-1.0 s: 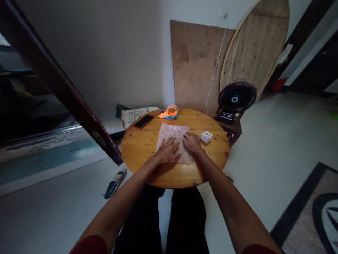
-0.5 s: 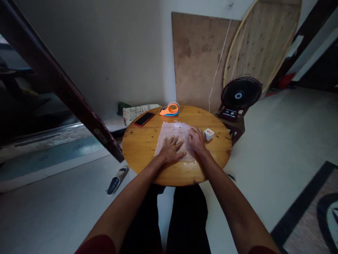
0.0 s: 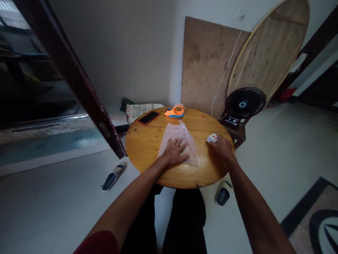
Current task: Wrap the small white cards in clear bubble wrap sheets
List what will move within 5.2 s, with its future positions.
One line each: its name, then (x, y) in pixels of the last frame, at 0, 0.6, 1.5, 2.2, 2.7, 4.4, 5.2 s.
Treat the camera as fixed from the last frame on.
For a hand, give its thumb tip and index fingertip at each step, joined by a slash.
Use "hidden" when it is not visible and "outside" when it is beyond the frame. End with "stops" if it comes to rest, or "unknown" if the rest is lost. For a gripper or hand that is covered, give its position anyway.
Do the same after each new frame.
small white card box: (212, 139) (185, 137) (180, 142) (179, 142) (180, 142) (182, 138) (183, 138)
left hand: (189, 157)/(188, 144) (189, 157)/(189, 144) (177, 153)/(175, 140) (170, 148)/(171, 139) (168, 161)/(172, 151) (181, 138)/(175, 139) (179, 136)/(176, 138)
right hand: (212, 141)/(214, 138) (184, 138)/(183, 134) (182, 147)/(180, 138) (182, 147)/(179, 139) (183, 148)/(180, 136) (187, 139)/(187, 141) (187, 137)/(188, 139)

